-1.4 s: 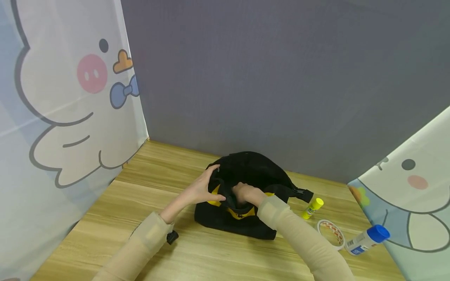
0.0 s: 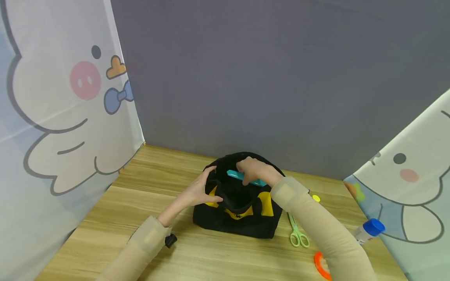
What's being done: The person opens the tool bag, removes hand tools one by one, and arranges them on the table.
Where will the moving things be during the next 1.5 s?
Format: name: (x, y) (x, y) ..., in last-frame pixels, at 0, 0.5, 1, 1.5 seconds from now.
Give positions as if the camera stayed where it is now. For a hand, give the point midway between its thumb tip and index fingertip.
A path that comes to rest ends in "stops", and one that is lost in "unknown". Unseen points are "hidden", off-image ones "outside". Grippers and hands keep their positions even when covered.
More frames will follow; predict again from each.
teal utility knife: (247, 179) (249, 172) (264, 171) (285, 179)
right hand: (242, 182) (244, 174) (259, 172) (280, 179)

